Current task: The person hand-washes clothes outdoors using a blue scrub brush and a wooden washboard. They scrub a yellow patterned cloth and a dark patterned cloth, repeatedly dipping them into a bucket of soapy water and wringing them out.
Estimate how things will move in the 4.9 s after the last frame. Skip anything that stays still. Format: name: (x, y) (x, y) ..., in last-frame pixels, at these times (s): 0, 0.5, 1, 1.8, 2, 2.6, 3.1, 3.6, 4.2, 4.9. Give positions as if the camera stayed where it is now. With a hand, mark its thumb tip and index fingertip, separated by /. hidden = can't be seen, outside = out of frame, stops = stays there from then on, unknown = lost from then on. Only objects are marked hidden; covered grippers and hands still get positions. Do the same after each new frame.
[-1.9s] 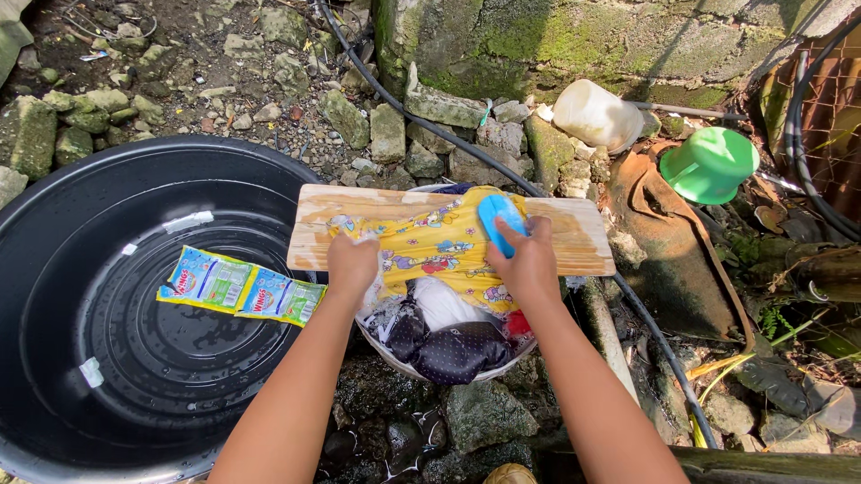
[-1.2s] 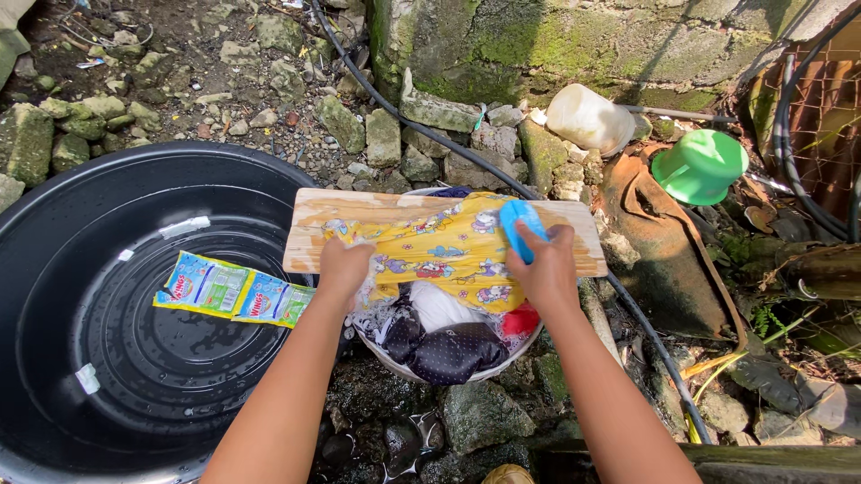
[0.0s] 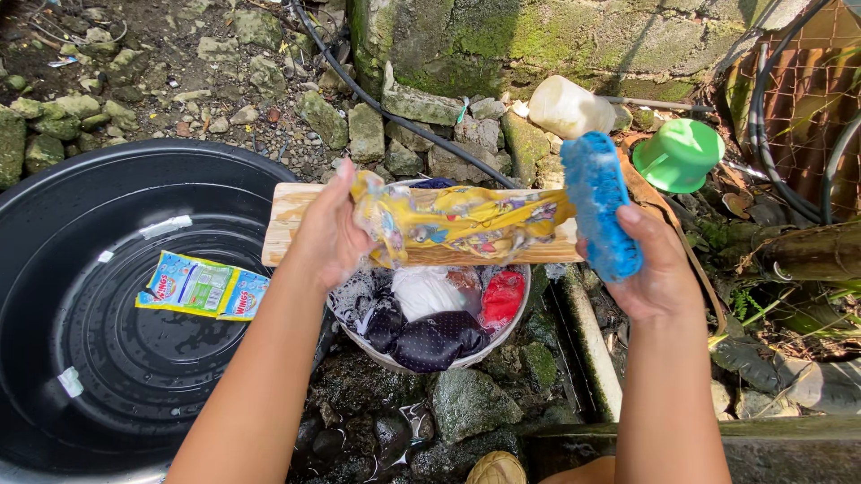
blue scrub brush: (601, 206) (699, 196) (693, 192) (611, 196) (556, 160) (428, 228) (377, 261) (498, 264) (473, 310) (473, 310)
yellow cartoon-print cloth: (457, 222) (466, 199) (465, 226) (449, 241) (423, 233) (411, 244) (436, 235) (426, 236) (419, 199) (372, 256)
left hand: (350, 168)/(383, 179) (312, 175)/(336, 144) (294, 161)/(365, 178) (345, 250)/(345, 185) (323, 233)/(321, 181) (359, 270)/(325, 215) (360, 268)/(322, 214) (364, 261)/(335, 244) (357, 139)/(387, 143) (410, 237)/(407, 232)
right hand: (628, 213)/(600, 204) (740, 219)/(693, 185) (728, 213)/(685, 181) (620, 192)/(608, 187) (561, 155)/(554, 159) (429, 262)/(430, 230) (391, 288)/(386, 255) (503, 290)/(493, 259) (457, 241)/(488, 199) (448, 180)/(435, 219)

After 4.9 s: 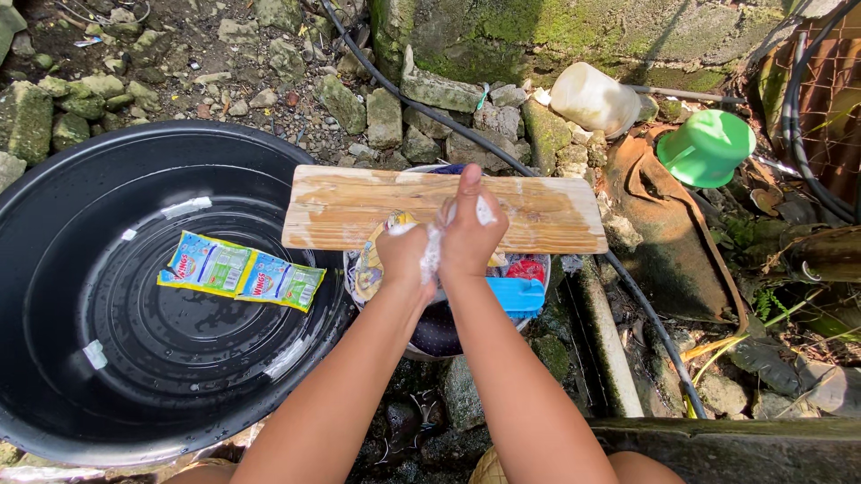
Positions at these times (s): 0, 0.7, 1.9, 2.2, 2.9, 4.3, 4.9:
yellow cartoon-print cloth: (393, 245) (451, 241) (446, 215) (437, 215) (420, 240) (444, 248) (472, 240)
left hand: (430, 228)/(427, 222) (432, 168)/(448, 179) (411, 189)/(443, 189) (408, 176)/(442, 172) (409, 212)/(414, 214) (469, 257)/(465, 234) (452, 257)/(437, 221)
right hand: (473, 169)/(459, 209) (458, 186)/(466, 197) (500, 188)/(535, 185) (468, 215)/(474, 187) (376, 246)/(396, 249) (494, 216)/(486, 211) (536, 205)/(527, 197)

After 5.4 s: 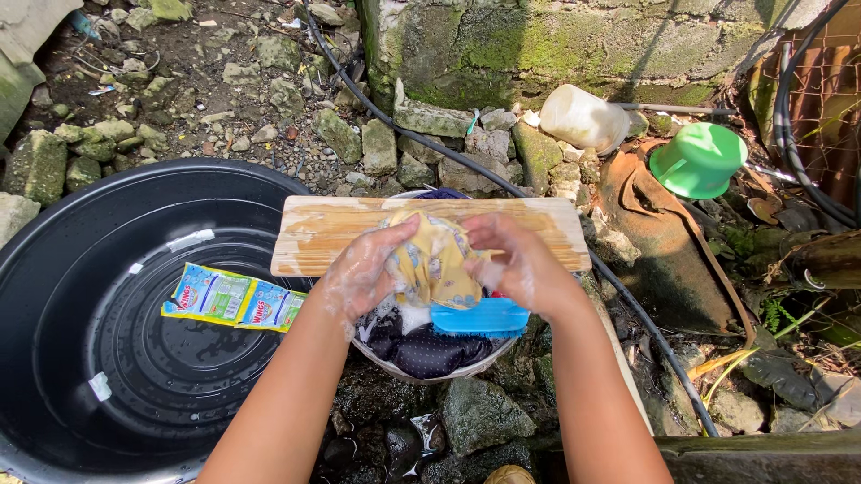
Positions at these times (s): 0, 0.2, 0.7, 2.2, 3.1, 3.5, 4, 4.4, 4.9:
yellow cartoon-print cloth: (435, 259) (415, 245) (405, 279) (419, 270) (439, 193) (413, 245) (384, 226) (408, 229) (425, 227)
left hand: (409, 219)/(434, 227) (382, 191)/(426, 195) (401, 232)/(415, 234) (420, 202)/(439, 210) (479, 297)/(446, 244) (412, 211)/(424, 213) (337, 180)/(375, 172) (379, 196)/(407, 191) (431, 274)/(421, 238)
right hand: (468, 268)/(467, 229) (448, 281)/(454, 252) (407, 244)/(405, 246) (409, 221)/(409, 225) (469, 112)/(459, 120) (452, 204)/(448, 194) (446, 237)/(433, 225) (428, 221)/(402, 226) (452, 208)/(436, 211)

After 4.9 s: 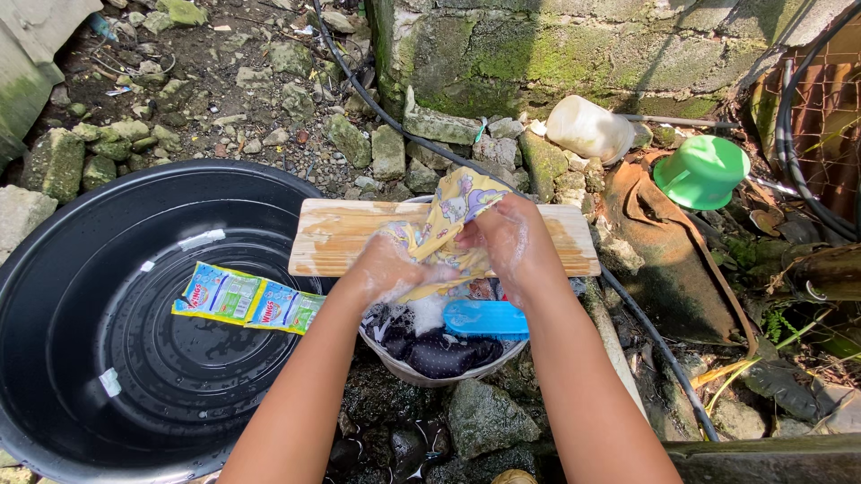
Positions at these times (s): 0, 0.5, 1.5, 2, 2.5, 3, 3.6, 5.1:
yellow cartoon-print cloth: (447, 229) (427, 259) (449, 264) (433, 254) (423, 263) (430, 261) (400, 257) (447, 245)
left hand: (451, 275)/(440, 240) (413, 213)/(433, 216) (442, 275)/(440, 246) (416, 216)/(440, 225) (418, 225)/(446, 233) (412, 218)/(437, 217) (432, 241)/(435, 245) (449, 211)/(460, 217)
right hand: (474, 211)/(458, 213) (455, 264)/(462, 249) (500, 192)/(497, 205) (511, 198)/(512, 190) (425, 268)/(412, 258) (471, 208)/(456, 208) (422, 236)/(434, 266) (449, 282)/(469, 233)

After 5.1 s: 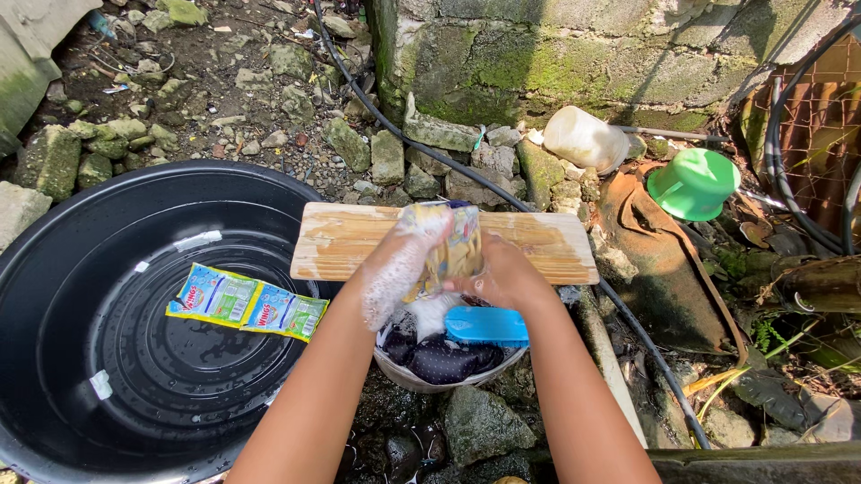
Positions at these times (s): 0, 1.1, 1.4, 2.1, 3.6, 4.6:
yellow cartoon-print cloth: (447, 250) (414, 260) (443, 289) (480, 203) (451, 261) (462, 227)
left hand: (450, 216)/(461, 222) (454, 248)/(450, 245) (446, 251)/(411, 249) (451, 252)/(433, 216) (472, 256)/(465, 224) (472, 222)/(473, 228)
right hand: (447, 287)/(468, 238) (470, 219)/(470, 236) (467, 225)/(502, 216) (514, 165)/(527, 168) (481, 233)/(441, 239) (452, 254)/(484, 253)

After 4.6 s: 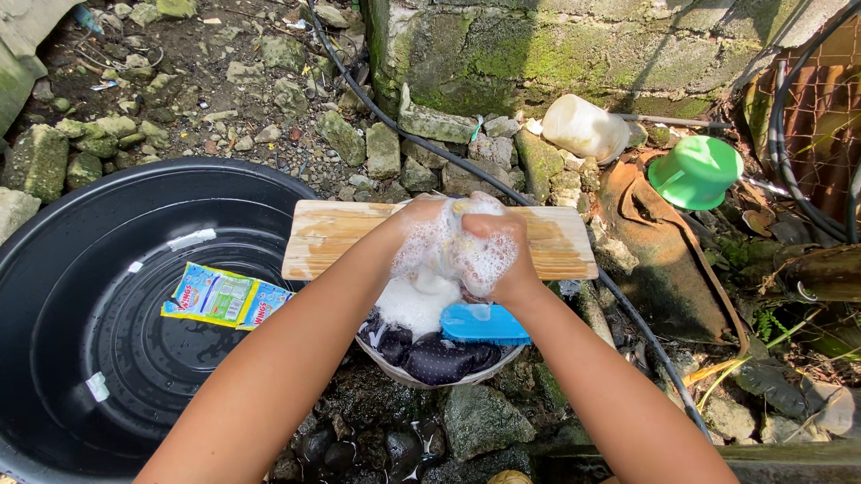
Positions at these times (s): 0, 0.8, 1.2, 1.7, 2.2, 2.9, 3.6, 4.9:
blue scrub brush: (487, 324) (487, 324) (487, 324) (487, 324) (487, 324) (532, 252) (551, 265) (551, 265)
yellow cartoon-print cloth: (457, 222) (270, 302) (308, 339) stops
dark polka-dot cloth: (447, 359) (447, 359) (447, 359) (447, 359) (447, 359) (474, 351) (509, 294) (455, 290)
left hand: (468, 216)/(469, 223) (253, 275)/(270, 288) (286, 326)/(298, 336) (250, 259)/(239, 249) (428, 280)/(423, 265) (448, 355)/(447, 333) (538, 230)/(536, 236) (441, 278)/(440, 273)
right hand: (446, 251)/(479, 249) (274, 281)/(288, 265) (285, 298)/(304, 283) (259, 311)/(266, 276) (447, 306)/(447, 285) (515, 278)/(529, 239) (486, 376)/(481, 334) (441, 283)/(442, 286)

